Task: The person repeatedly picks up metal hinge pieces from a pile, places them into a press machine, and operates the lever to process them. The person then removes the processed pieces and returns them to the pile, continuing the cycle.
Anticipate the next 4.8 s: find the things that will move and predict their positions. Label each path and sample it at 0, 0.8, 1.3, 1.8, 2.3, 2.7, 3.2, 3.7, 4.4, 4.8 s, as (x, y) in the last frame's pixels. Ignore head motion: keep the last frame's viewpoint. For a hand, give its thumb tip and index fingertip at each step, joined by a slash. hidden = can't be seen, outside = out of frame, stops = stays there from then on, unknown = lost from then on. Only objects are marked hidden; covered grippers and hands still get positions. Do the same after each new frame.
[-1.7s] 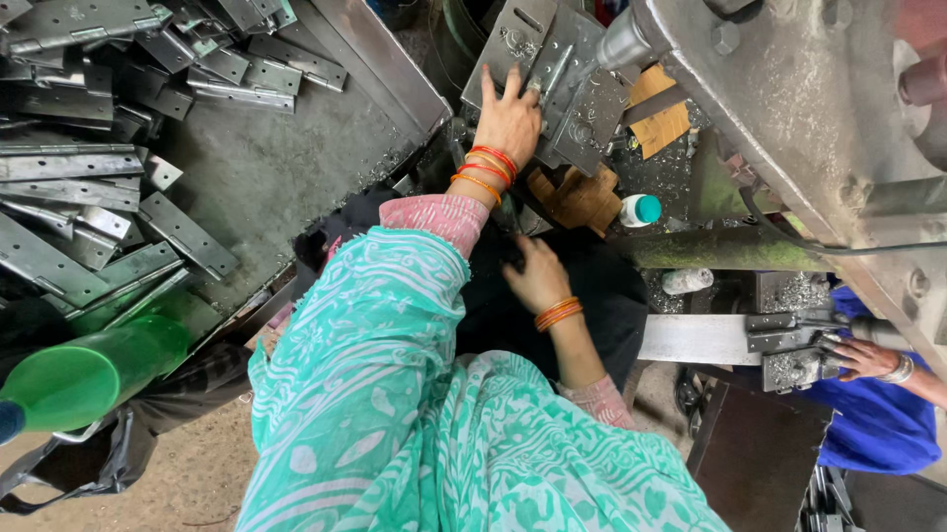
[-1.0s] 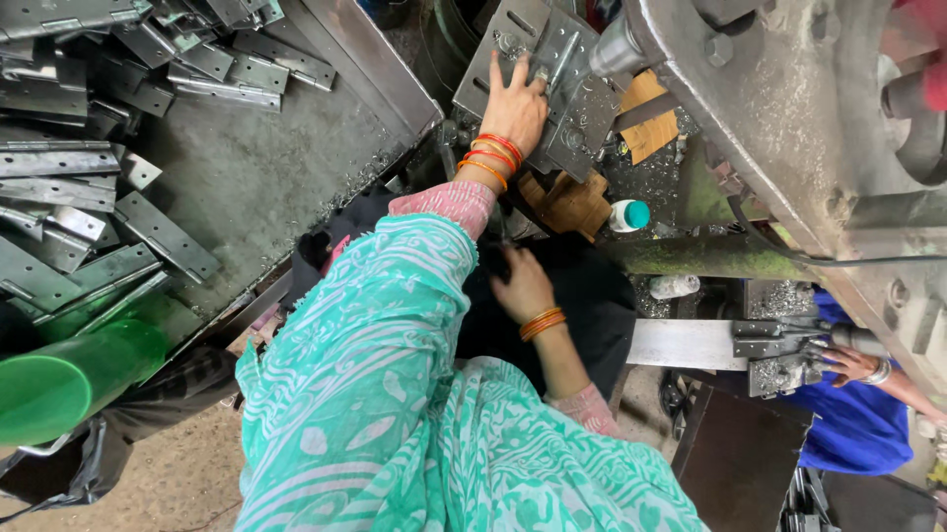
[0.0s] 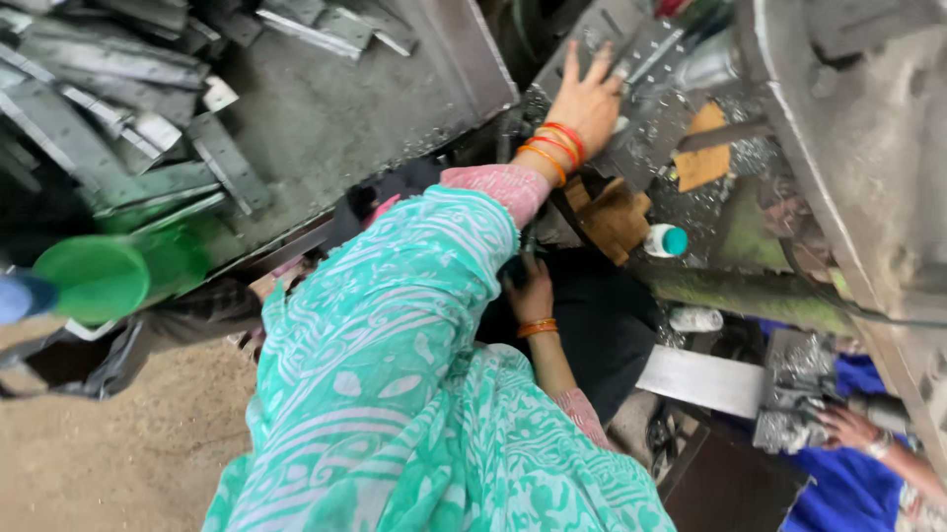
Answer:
bent metal lever with black grip: (516, 248) (530, 215) (529, 213) (525, 211) (535, 210) (543, 202) (542, 206) (542, 210) (536, 216) (520, 238)
steel hinge with holes: hidden (209, 165) (220, 156) (319, 177) (322, 156) (423, 55) (602, 113) (602, 107) (612, 94) (617, 89)
left hand: (626, 118)/(622, 88) (260, 201)/(244, 180) (264, 190)/(251, 167) (338, 177)/(335, 154) (301, 163)/(293, 134) (403, 63)/(403, 15) (581, 140)/(580, 117) (568, 148)/(572, 127) (580, 131)/(572, 122) (589, 126)/(579, 115)
right hand: (504, 278)/(519, 252) (527, 259)/(539, 235) (527, 258)/(538, 235) (525, 256)/(537, 233) (528, 257)/(537, 236) (529, 250)/(541, 227) (530, 252)/(543, 227) (535, 247)/(552, 223) (526, 255)/(544, 227) (492, 278)/(502, 251)

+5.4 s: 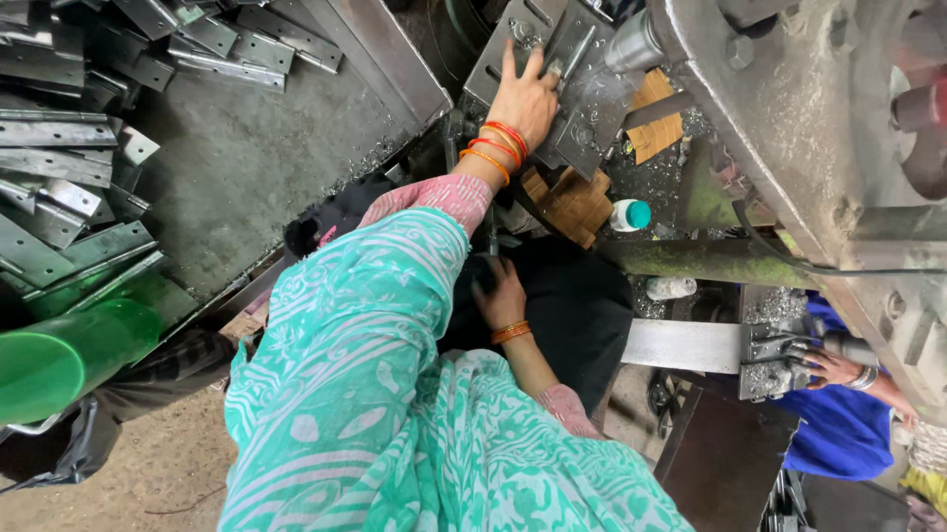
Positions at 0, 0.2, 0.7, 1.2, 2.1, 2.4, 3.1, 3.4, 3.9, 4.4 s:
bent metal lever with black grip: (493, 241) (497, 236) (495, 238) (505, 219) (519, 226) (519, 226) (521, 218) (503, 238) (511, 224) (513, 220)
steel hinge with holes: (577, 56) (579, 57) (595, 36) (574, 57) (575, 113) (611, 130) (565, 104) (568, 100) (568, 81) (576, 72)
left hand: (547, 111)/(544, 100) (553, 118)/(543, 104) (565, 91)/(555, 76) (543, 113)/(536, 103) (547, 114)/(544, 99) (570, 112)/(565, 87) (533, 150)/(539, 123) (534, 134)/(537, 121) (546, 128)/(537, 119) (547, 116)/(540, 112)
right hand: (473, 283)/(483, 253) (478, 278)/(486, 248) (476, 281)/(488, 250) (499, 265)/(509, 239) (564, 201)/(580, 177) (616, 165)/(631, 160) (519, 260)/(535, 227) (483, 281)/(489, 249) (505, 269)/(518, 236) (506, 265)/(517, 235)

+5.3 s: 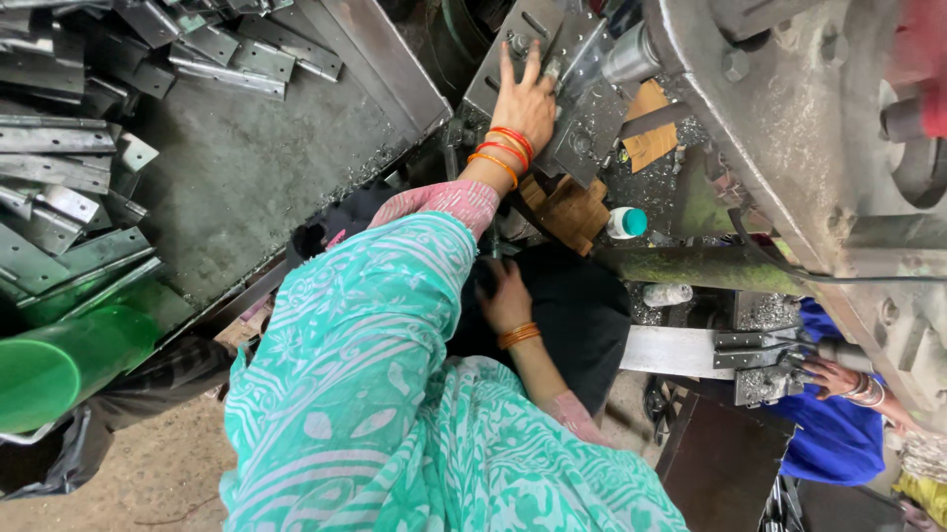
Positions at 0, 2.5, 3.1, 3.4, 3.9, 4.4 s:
bent metal lever with black grip: (494, 244) (502, 205) (495, 212) stops
steel hinge with holes: hidden hidden hidden (232, 167) (215, 183) (455, 72)
bunch of steel hinges: hidden outside (253, 164) (263, 158) stops
left hand: (556, 109)/(544, 96) outside (243, 173)/(231, 141) (230, 181)/(232, 143) (227, 198)/(213, 169) (461, 89)/(456, 43)
right hand: (482, 285)/(491, 256) (503, 252)/(506, 227) (497, 262)/(500, 237) (497, 261)/(502, 236) (493, 265)/(497, 241) (487, 269)/(491, 242)

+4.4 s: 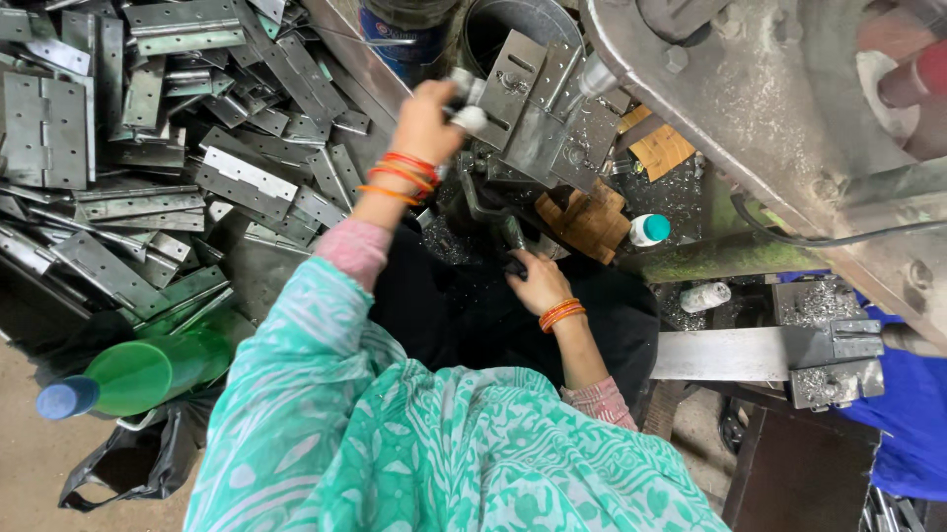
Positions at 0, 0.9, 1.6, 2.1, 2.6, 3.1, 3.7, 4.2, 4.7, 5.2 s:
bent metal lever with black grip: (512, 231) (515, 223) (509, 239) (510, 218) (510, 234) (509, 232) (503, 243) (510, 218) (520, 209) (542, 225)
steel hinge with holes: (462, 103) (543, 142) (558, 109) (558, 99) (565, 94) (567, 94) (573, 80) (558, 97) (536, 124) (524, 148)
left hand: (468, 117)/(460, 80) (524, 181)/(543, 153) (545, 144)/(534, 136) (536, 140)/(534, 136) (552, 140)/(542, 135) (550, 137)/(542, 133) (551, 112)/(546, 110) (534, 135)/(538, 121) (518, 160)/(512, 151) (506, 127)/(496, 126)
right hand: (509, 277)/(512, 253) (511, 278)/(515, 251) (500, 290)/(507, 262) (514, 268)/(521, 245) (510, 283)/(513, 260) (506, 287)/(510, 262) (495, 295)/(500, 269) (508, 272)/(517, 247) (504, 259)/(511, 234) (533, 206)/(552, 183)

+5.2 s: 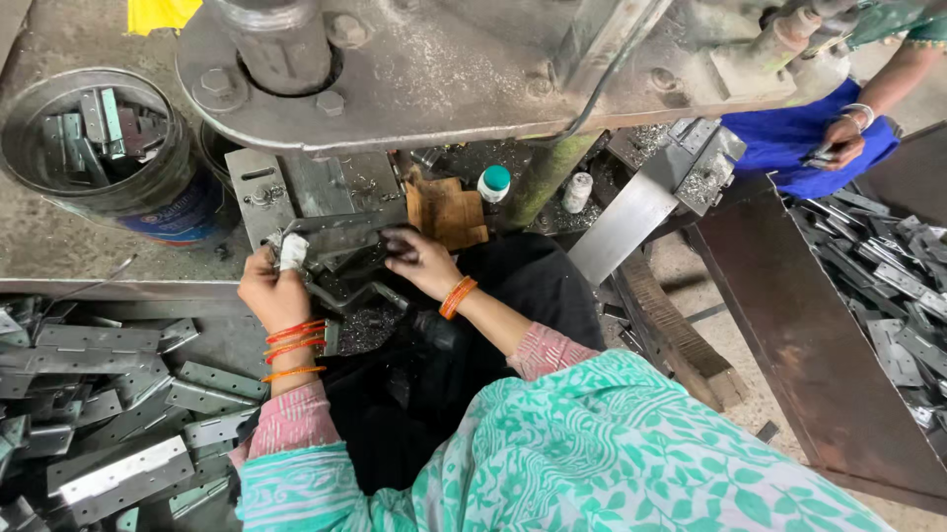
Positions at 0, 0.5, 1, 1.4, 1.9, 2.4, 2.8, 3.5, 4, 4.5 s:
bent metal lever with black grip: (397, 296) (397, 296) (397, 296) (409, 307) (400, 297) (384, 294) (399, 314) (404, 312) (358, 339) (367, 329)
steel hinge with holes: (334, 236) (353, 235) (348, 196) (348, 190) (340, 180) (327, 167) (325, 159) (317, 141) (311, 160) (311, 160)
left hand: (299, 242)/(292, 247) (308, 249)/(275, 225) (369, 252)/(352, 229) (358, 246)/(352, 227) (356, 218)/(344, 214) (348, 207)/(339, 205) (352, 209)/(339, 205) (349, 197)/(330, 188) (250, 363)/(228, 351) (204, 430)/(203, 423)
right hand: (390, 265)/(387, 233) (403, 242)/(401, 227) (399, 273)/(386, 238) (444, 351)/(425, 322) (445, 342)/(427, 309) (430, 329)/(416, 296) (434, 355)/(417, 328) (437, 351)/(422, 330) (407, 339)/(399, 313) (416, 337)/(407, 312)

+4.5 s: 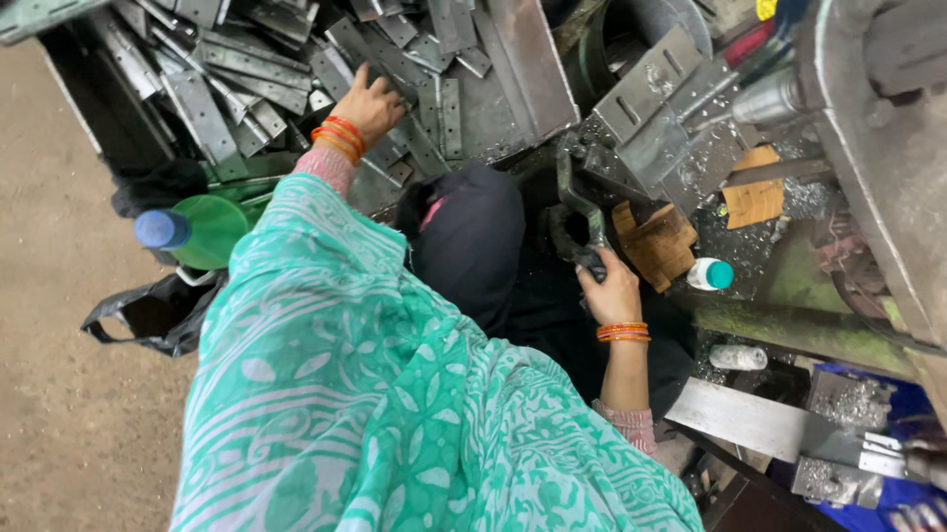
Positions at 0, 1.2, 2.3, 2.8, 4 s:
bent metal lever with black grip: (595, 223) (601, 224) (609, 222) (603, 240) (595, 244)
shiny steel hinge with holes: (360, 77) (650, 147) (699, 115) (694, 121) (734, 101)
left hand: (394, 114)/(397, 110) (601, 170)/(624, 165) (656, 145)/(647, 136) (652, 147)/(645, 134) (691, 129)/(684, 116)
right hand: (580, 266)/(594, 247) (568, 264)/(591, 240) (577, 270)/(596, 247) (562, 283)/(582, 256) (560, 287)/(576, 261)

